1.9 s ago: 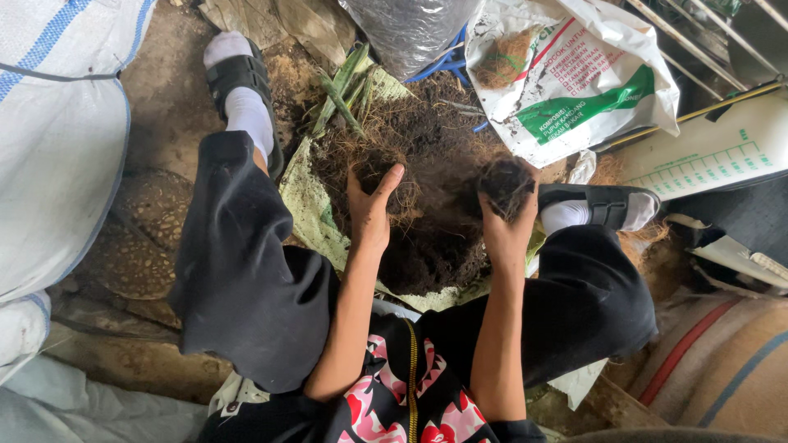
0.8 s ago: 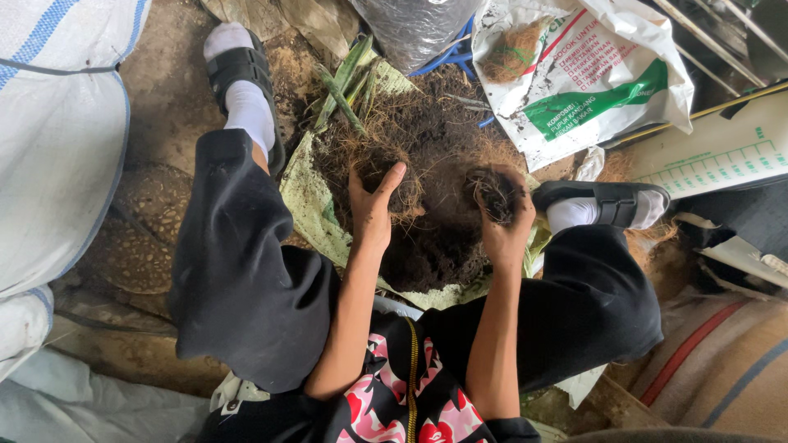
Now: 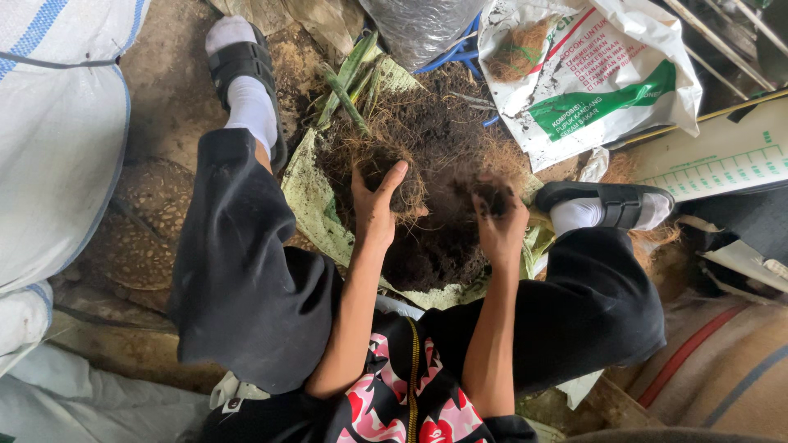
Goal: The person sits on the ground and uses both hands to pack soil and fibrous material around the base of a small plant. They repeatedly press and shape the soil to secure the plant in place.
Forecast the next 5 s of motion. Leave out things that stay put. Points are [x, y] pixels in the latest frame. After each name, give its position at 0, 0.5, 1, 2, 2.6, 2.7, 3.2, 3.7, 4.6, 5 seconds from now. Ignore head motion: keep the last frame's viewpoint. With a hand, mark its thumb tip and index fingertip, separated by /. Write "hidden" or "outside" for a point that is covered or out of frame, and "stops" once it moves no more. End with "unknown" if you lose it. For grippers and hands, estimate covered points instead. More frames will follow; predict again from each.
small snake plant with soil and fiber root ball: [385, 174] [394, 182] [394, 185] [429, 202] [416, 195] [417, 199] [427, 193] [428, 204] [428, 192] [445, 215]
left hand: [401, 166]/[359, 155] [392, 165]/[386, 153] [392, 165]/[400, 156] [432, 193]/[431, 177] [396, 176]/[423, 173] [407, 183]/[417, 180] [440, 203]/[435, 180] [408, 176]/[427, 172] [436, 189]/[442, 188] [482, 218]/[466, 211]
right hand: [478, 195]/[485, 177] [414, 216]/[457, 184] [413, 221]/[423, 201] [468, 199]/[464, 184] [385, 228]/[392, 206] [389, 224]/[397, 205] [472, 196]/[477, 188] [438, 222]/[452, 193] [461, 204]/[456, 179] [480, 214]/[436, 208]

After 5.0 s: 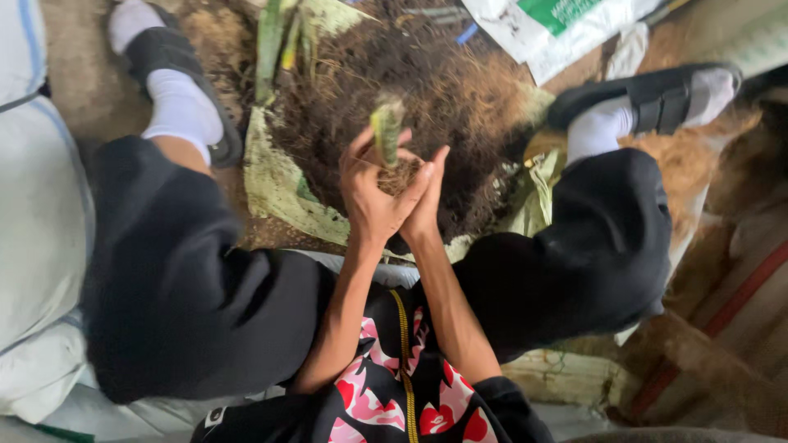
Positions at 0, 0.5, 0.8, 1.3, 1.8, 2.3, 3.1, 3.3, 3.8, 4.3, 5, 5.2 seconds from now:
small snake plant with soil and fiber root ball: [395, 170] [393, 168] [411, 176] [400, 171] [385, 171] [333, 151] [325, 158] [333, 159] [356, 164] [339, 163] [341, 135] [325, 121]
left hand: [428, 167]/[411, 161] [414, 150]/[404, 149] [449, 179]/[433, 159] [427, 166]/[416, 160] [414, 163]/[403, 163] [353, 151]/[305, 135] [298, 144]/[311, 132] [298, 139]/[331, 131] [338, 131]/[341, 100] [370, 205]/[340, 117] [354, 164]/[346, 93] [342, 148]/[327, 88]
right hand: [444, 158]/[391, 162] [449, 158]/[397, 138] [459, 157]/[413, 122] [448, 156]/[424, 119] [433, 152]/[407, 124] [388, 148]/[401, 120] [371, 195]/[377, 174] [388, 162]/[407, 143] [369, 178]/[362, 128] [398, 183]/[389, 149] [349, 231]/[363, 195] [364, 213]/[388, 189]

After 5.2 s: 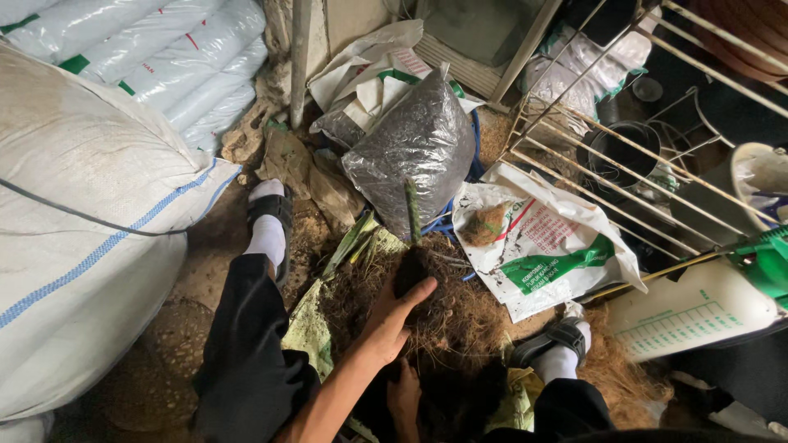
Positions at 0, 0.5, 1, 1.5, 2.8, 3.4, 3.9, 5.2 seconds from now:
small snake plant with soil and fiber root ball: [415, 274] [419, 293] [414, 292] [416, 297] [431, 322] [420, 295] [361, 290] [389, 289]
left hand: [429, 286]/[413, 261] [414, 274]/[420, 271] [415, 276]/[416, 271] [426, 295]/[427, 279] [458, 323]/[447, 308] [434, 290]/[421, 285] [374, 279]/[362, 276] [391, 277]/[381, 264]
right hand: [383, 368]/[405, 354] [488, 294]/[487, 278] [434, 293]/[433, 274] [438, 286]/[424, 275] [463, 312]/[452, 298] [461, 300]/[425, 293] [401, 323]/[424, 291] [434, 328]/[433, 317]

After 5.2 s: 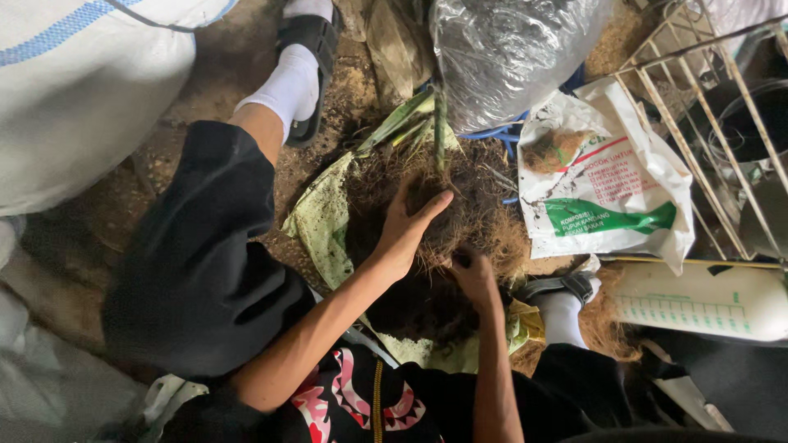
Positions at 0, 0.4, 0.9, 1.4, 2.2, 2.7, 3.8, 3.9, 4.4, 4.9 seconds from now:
small snake plant with soil and fiber root ball: [433, 209] [464, 247] [469, 246] [468, 246] [466, 234] [451, 214] [457, 235] [464, 238] [473, 251] [468, 237]
left hand: [446, 198]/[433, 173] [460, 218]/[467, 215] [486, 241]/[475, 220] [485, 233]/[482, 226] [491, 248]/[485, 231] [466, 215]/[453, 201] [478, 223]/[476, 216] [461, 211]/[465, 209] [457, 232]/[466, 232] [486, 238]/[485, 228]
right hand: [447, 257]/[450, 244] [481, 268]/[491, 230] [492, 277]/[502, 251] [505, 272]/[511, 261] [497, 258]/[501, 248] [464, 253]/[467, 224] [458, 274]/[462, 258] [493, 263]/[496, 244] [495, 281]/[500, 250] [487, 281]/[494, 261]

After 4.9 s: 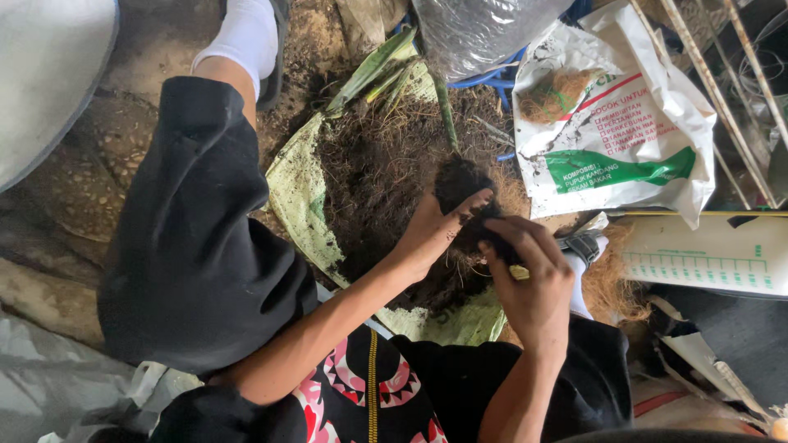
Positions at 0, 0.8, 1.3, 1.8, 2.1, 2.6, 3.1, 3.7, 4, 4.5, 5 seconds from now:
small snake plant with soil and fiber root ball: [465, 199] [458, 210] [476, 220] [454, 230] [459, 228] [471, 249] [467, 201] [429, 212] [432, 215] [446, 233] [467, 250]
left hand: [486, 199]/[486, 187] [473, 204]/[472, 208] [488, 222]/[477, 184] [485, 234]/[475, 225] [492, 226]/[474, 222] [507, 263]/[491, 233] [495, 227]/[479, 176] [429, 175]/[431, 169] [439, 187]/[435, 173] [454, 198]/[455, 204] [452, 198]/[470, 220]
right hand: [489, 247]/[495, 224] [478, 232]/[487, 198] [544, 222]/[503, 193] [523, 226]/[483, 184] [537, 229]/[495, 181] [531, 250]/[513, 194] [540, 241]/[511, 187] [406, 303]/[394, 263] [410, 294]/[396, 271] [459, 249]/[467, 236] [485, 278]/[503, 238]

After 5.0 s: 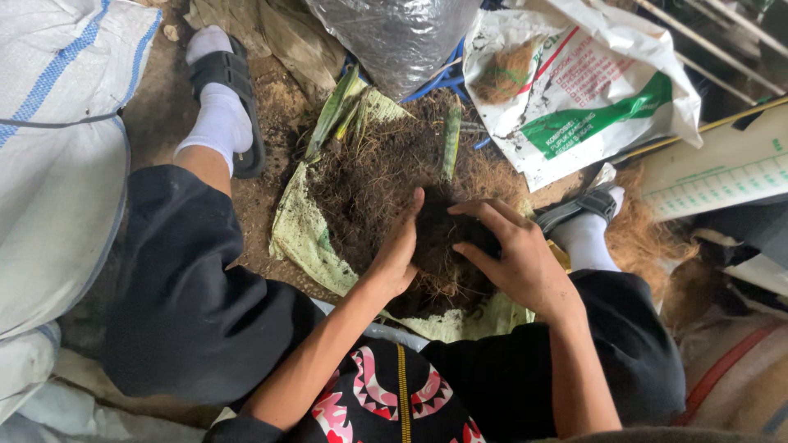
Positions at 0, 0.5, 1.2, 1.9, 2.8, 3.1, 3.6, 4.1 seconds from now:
small snake plant with soil and fiber root ball: [442, 231] [444, 224] [450, 235] [435, 206] [446, 204] [441, 202] [450, 202] [459, 195]
left hand: [414, 192]/[447, 206] [453, 224]/[449, 209] [446, 199]/[453, 198] [433, 187]/[439, 181] [421, 175]/[441, 187] [451, 199]/[455, 198] [408, 186]/[417, 167] [448, 191]/[454, 196]
right hand: [456, 248]/[457, 208] [472, 229]/[471, 205] [474, 236]/[470, 216] [432, 248]/[447, 189] [447, 237]/[487, 179] [447, 238]/[486, 178] [476, 226]/[483, 161] [494, 192]/[476, 168]

